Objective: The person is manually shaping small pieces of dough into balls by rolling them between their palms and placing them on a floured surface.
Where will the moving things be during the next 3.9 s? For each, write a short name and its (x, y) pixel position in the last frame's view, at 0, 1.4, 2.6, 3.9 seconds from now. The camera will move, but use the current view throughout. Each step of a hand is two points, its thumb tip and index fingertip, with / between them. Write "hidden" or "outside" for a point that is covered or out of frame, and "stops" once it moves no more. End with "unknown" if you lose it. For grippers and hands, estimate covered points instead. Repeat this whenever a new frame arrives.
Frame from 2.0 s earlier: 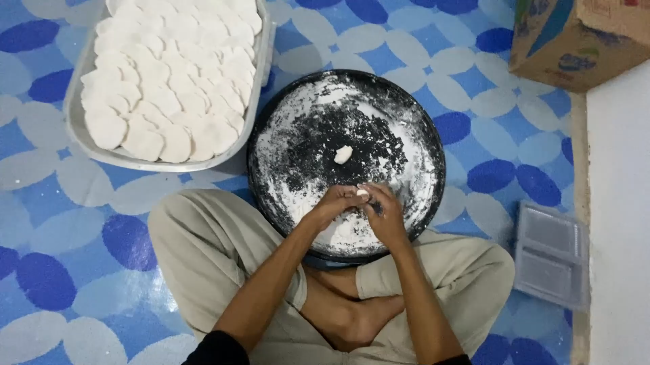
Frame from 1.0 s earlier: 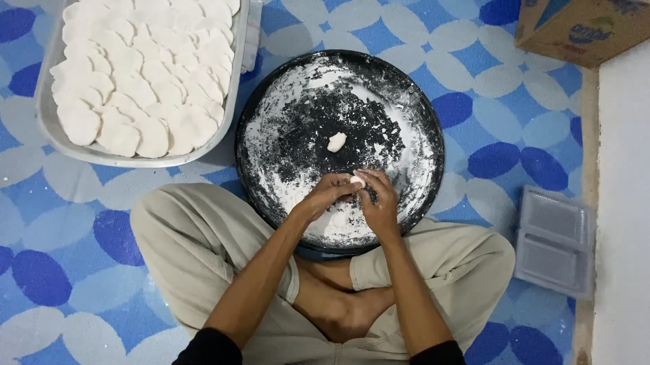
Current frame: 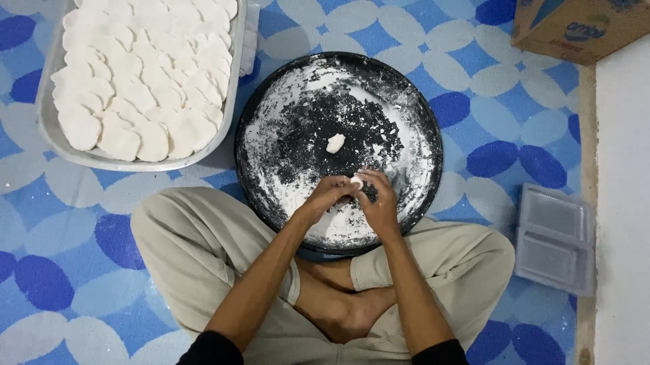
left hand: (356, 186)/(354, 192) (360, 185)/(360, 192) (357, 184)/(354, 192) (339, 173)/(342, 170)
right hand: (356, 187)/(356, 172) (354, 189)/(354, 177) (350, 189)/(354, 171) (354, 194)/(357, 188)

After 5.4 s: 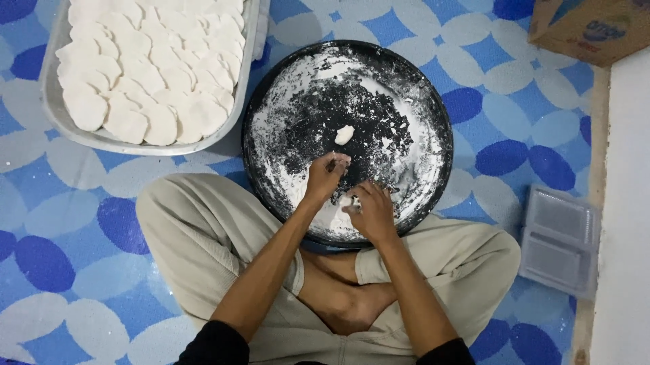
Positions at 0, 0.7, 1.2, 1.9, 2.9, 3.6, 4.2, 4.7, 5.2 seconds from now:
flattened white dough piece: (354, 203) (347, 201) (366, 178) (361, 175) (365, 175) (364, 173) (363, 175) (365, 179) (370, 176)
left hand: (341, 163)/(349, 159) (342, 161)/(349, 158) (357, 178)/(360, 173) (359, 174)/(361, 172) (363, 176)/(363, 174) (358, 169)/(358, 169) (368, 174)/(365, 170) (366, 175)/(366, 174) (361, 171)/(366, 172)
right hand: (345, 205)/(348, 197) (343, 203)/(348, 198) (365, 181)/(376, 170) (366, 178)/(368, 180) (371, 175)/(372, 175) (362, 183)/(362, 184) (361, 179)/(357, 188) (360, 185)/(355, 188) (359, 178)/(366, 175)

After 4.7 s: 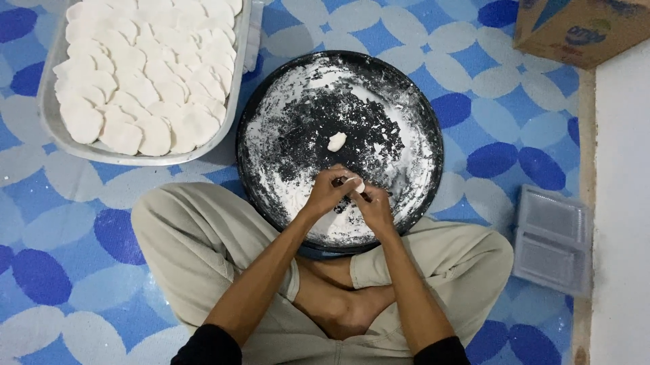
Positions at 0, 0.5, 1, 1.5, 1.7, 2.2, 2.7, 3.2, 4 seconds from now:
left hand: (359, 181)/(359, 179) (354, 177)/(358, 177) (356, 180)/(356, 175) (354, 179)/(354, 177) (353, 179)/(353, 176) (353, 176)/(354, 174) (352, 177)/(354, 178) (356, 186)/(346, 191) (349, 175)/(353, 179)
right hand: (353, 190)/(349, 194) (353, 184)/(360, 181) (371, 180)/(365, 183) (364, 180)/(365, 184) stops

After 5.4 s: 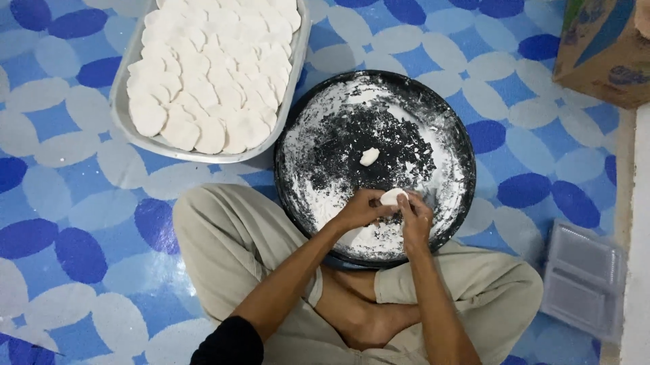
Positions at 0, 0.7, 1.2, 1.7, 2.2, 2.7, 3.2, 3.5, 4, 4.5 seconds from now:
flattened white dough piece: (393, 198) (387, 194) (387, 197) (387, 203) (382, 200) (384, 199) (389, 196) (404, 177) (285, 127) (261, 123)
left hand: (394, 208)/(393, 205) (388, 199)/(389, 195) (383, 203)/(384, 190) (381, 203)/(381, 188) (379, 191)/(380, 191) (383, 197)/(380, 197) (380, 194)/(380, 187) (373, 173)/(376, 170) (371, 184)/(372, 187) (376, 183)/(366, 197)
right hand: (404, 192)/(401, 192) (400, 192)/(400, 194) (395, 196)/(399, 195) (395, 198)/(395, 197) (384, 205)/(386, 208) (386, 203)/(388, 206) (397, 193)/(395, 193) (413, 176)/(410, 176) (287, 118)/(284, 106) (326, 106)/(324, 100)

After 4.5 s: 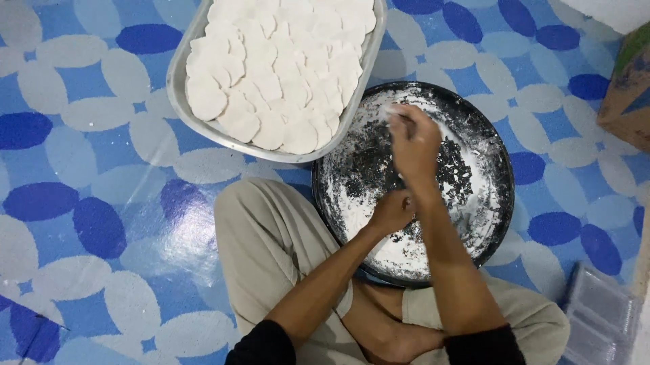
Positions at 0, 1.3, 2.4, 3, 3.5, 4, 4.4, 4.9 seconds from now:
oblong white dough lump: hidden (419, 213) (424, 209) (414, 211) (419, 215) (400, 194) (400, 172) (414, 177)
left hand: (418, 202)/(406, 214) (420, 207)/(417, 207) (423, 214)/(419, 202) (412, 212)/(410, 206) (417, 220)/(420, 210) (407, 198)/(406, 195) (409, 175)/(399, 167) (405, 189)/(415, 166)
right hand: (392, 119)/(389, 112) (422, 222)/(426, 205) (425, 219)/(435, 197) (421, 214)/(422, 212) (429, 210)/(428, 203) (443, 213)/(437, 207) (457, 209)/(448, 206) (439, 216)/(443, 206)

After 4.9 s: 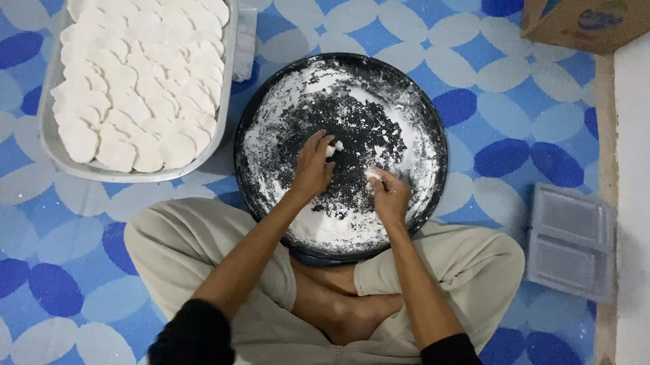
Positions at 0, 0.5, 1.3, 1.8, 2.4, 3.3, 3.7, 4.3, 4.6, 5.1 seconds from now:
oblong white dough lump: (331, 150) (314, 150) stops
small white dough scrap: (373, 174) (352, 154) (343, 160) (348, 162) (344, 162) (345, 169) (344, 170) (347, 173) (341, 181) (339, 185)
left hand: (332, 163)/(333, 138) (318, 176)/(318, 162) (318, 173)/(319, 162) (319, 176)/(321, 169) (318, 174)/(323, 166) (319, 171)/(324, 163) (306, 164)/(306, 154) (328, 177)/(330, 166) (331, 181)/(334, 171) (336, 187)/(336, 180)
right hand: (373, 181)/(375, 170) (359, 156)/(353, 149) (345, 163)/(347, 155) (351, 165)/(354, 161) (345, 167)/(347, 164) (344, 160)/(349, 165) (338, 171)/(348, 168) (350, 166)/(355, 173) (346, 176)/(348, 179) (340, 187)/(346, 186)

